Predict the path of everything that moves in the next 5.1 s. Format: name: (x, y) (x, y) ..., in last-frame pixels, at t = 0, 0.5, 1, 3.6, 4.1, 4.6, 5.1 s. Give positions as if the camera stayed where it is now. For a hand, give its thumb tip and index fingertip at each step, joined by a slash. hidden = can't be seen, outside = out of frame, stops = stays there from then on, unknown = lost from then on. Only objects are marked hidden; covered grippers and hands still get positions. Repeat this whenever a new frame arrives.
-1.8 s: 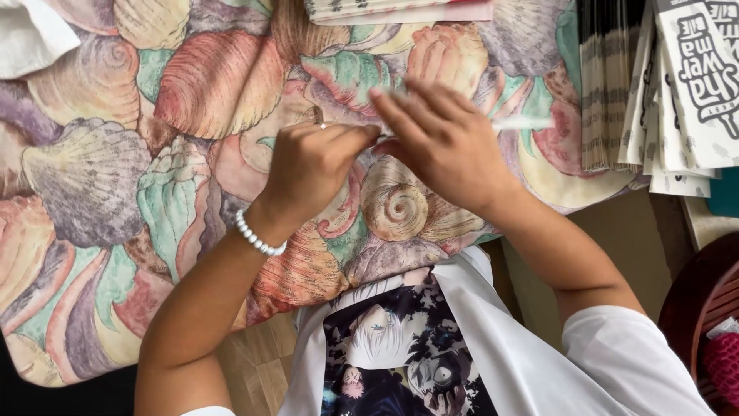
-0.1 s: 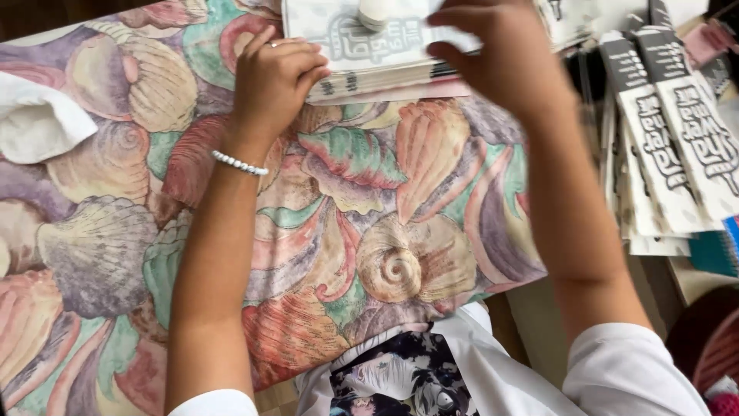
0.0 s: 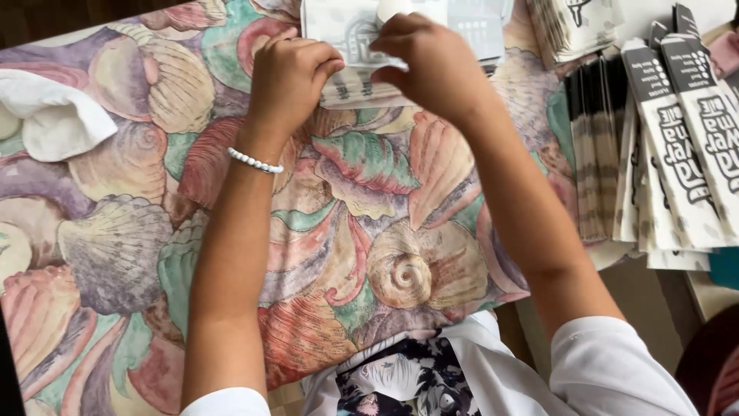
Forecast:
printed shawarma paper wrapper: (387, 32) (370, 38) (364, 42) hidden hidden outside (368, 129)
left hand: (346, 61)/(338, 66) (348, 64)/(317, 48) (341, 55)/(337, 52) unknown
right hand: (370, 74)/(367, 49) (410, 27)/(397, 40) (365, 54)/(367, 61) unknown

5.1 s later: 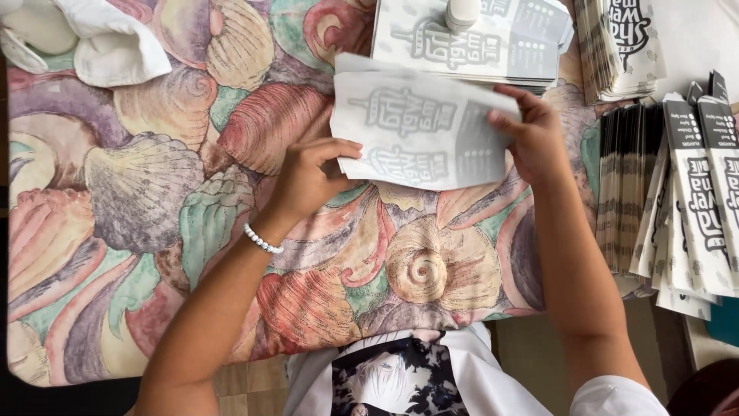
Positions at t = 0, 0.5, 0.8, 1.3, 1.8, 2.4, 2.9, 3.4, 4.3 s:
printed shawarma paper wrapper: (421, 127) (418, 131) (418, 121) (420, 122) (421, 124) (413, 125) (402, 127) (405, 233) (409, 231)
left hand: (361, 176)/(359, 157) (363, 150)/(353, 138) (351, 150)/(358, 139) (350, 151)/(356, 134) (348, 150)/(355, 132) (347, 148)/(355, 131) (348, 159)/(357, 155) (343, 173)/(345, 164) (346, 170)/(349, 173)
right hand: (491, 116)/(499, 88) (499, 123)/(515, 105) (487, 136)/(512, 83) (476, 140)/(501, 89) (471, 142)/(477, 121) (493, 110)/(523, 77) (443, 88)/(443, 88) (405, 175)/(399, 170) (418, 176)/(412, 173)

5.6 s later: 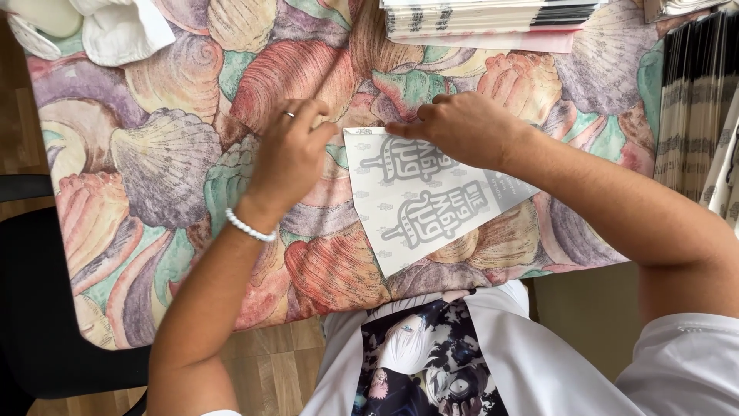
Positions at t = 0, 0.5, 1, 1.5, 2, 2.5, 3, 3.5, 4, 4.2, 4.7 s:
left hand: (332, 131)/(338, 132) (376, 152)/(389, 126) (377, 154)/(391, 127) (385, 147)/(411, 130) (383, 146)/(418, 125) (388, 157)/(415, 124) (375, 148)/(393, 129) (371, 149)/(390, 132) (370, 150)/(391, 133) (369, 152)/(390, 133) (450, 164)/(443, 112)
right hand: (438, 131)/(396, 130) (463, 126)/(454, 133) (498, 126)/(485, 125) (498, 128)/(457, 126) (518, 134)/(489, 123) (486, 136)/(470, 122) (536, 139)/(531, 134) (463, 144)/(457, 138) (421, 146)/(412, 139) (460, 142)/(452, 140) (526, 127)/(511, 121)

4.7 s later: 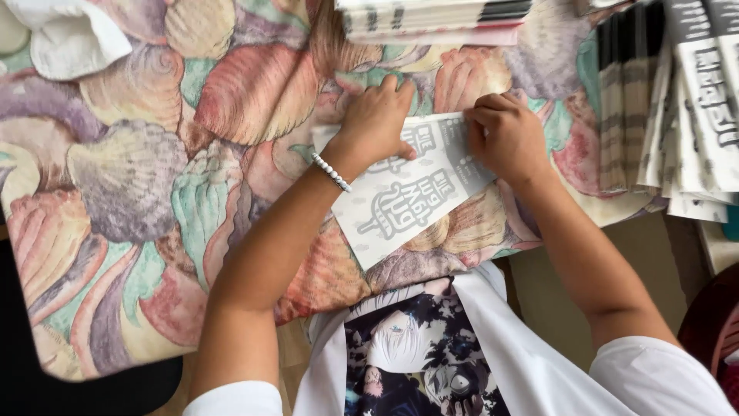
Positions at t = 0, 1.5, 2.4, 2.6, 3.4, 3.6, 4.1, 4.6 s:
printed shawarma paper wrapper: (404, 183) (417, 135) (423, 130) (417, 137) (412, 139) stops
left hand: (413, 161)/(402, 113) (331, 140)/(324, 121) (347, 186)/(354, 180) (347, 188)/(350, 185) (344, 185)/(346, 184) (342, 185)/(346, 184) (342, 187)/(352, 187) (345, 187)/(352, 185)
right hand: (477, 121)/(465, 116) (400, 96)/(400, 82) (388, 193)/(386, 189) (388, 185)/(390, 184) (382, 184)/(387, 178) (395, 181)/(399, 173) (416, 172)/(413, 169) (436, 166)/(433, 166)

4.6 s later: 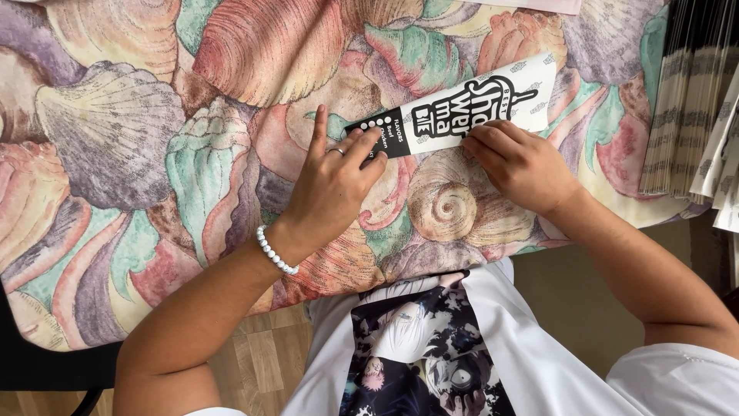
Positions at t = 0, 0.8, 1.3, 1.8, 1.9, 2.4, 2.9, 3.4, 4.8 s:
right hand: (475, 148)/(471, 147) (499, 143)/(500, 143) (508, 141)/(509, 140) (512, 140)/(515, 138) (516, 139)/(518, 137) (517, 140)/(518, 139) (404, 122)/(406, 121) (483, 77)/(480, 111) (517, 138)/(513, 136)

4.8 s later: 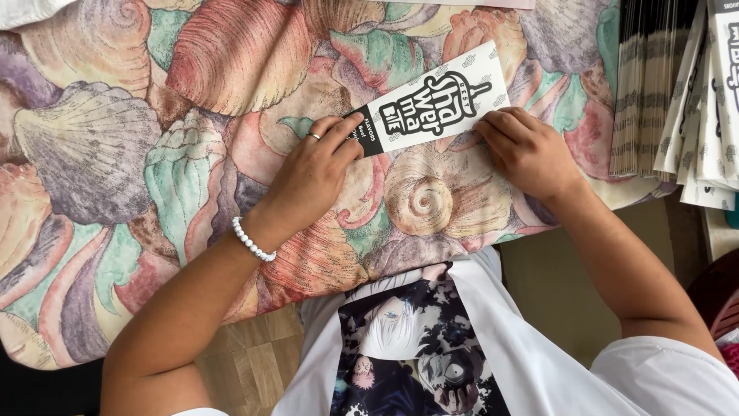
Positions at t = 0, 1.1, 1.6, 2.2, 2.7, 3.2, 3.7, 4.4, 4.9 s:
printed shawarma paper wrapper: (420, 111) (418, 109) (421, 109) (418, 109) (424, 108) (426, 108) (458, 122) (497, 180) outside
left hand: (341, 158)/(354, 157) (336, 161)/(393, 146) (341, 156)/(352, 145) (330, 154)/(354, 143) (342, 158)/(361, 141) (370, 115)/(358, 100) (378, 131)/(390, 126) (436, 180)/(393, 180) outside
right hand: (486, 130)/(483, 129) (463, 117)/(450, 110) (512, 130)/(496, 128) (485, 71)/(452, 61) (510, 141)/(494, 133) (510, 140)/(504, 134) (455, 129)/(463, 125) (486, 186)/(517, 182) outside

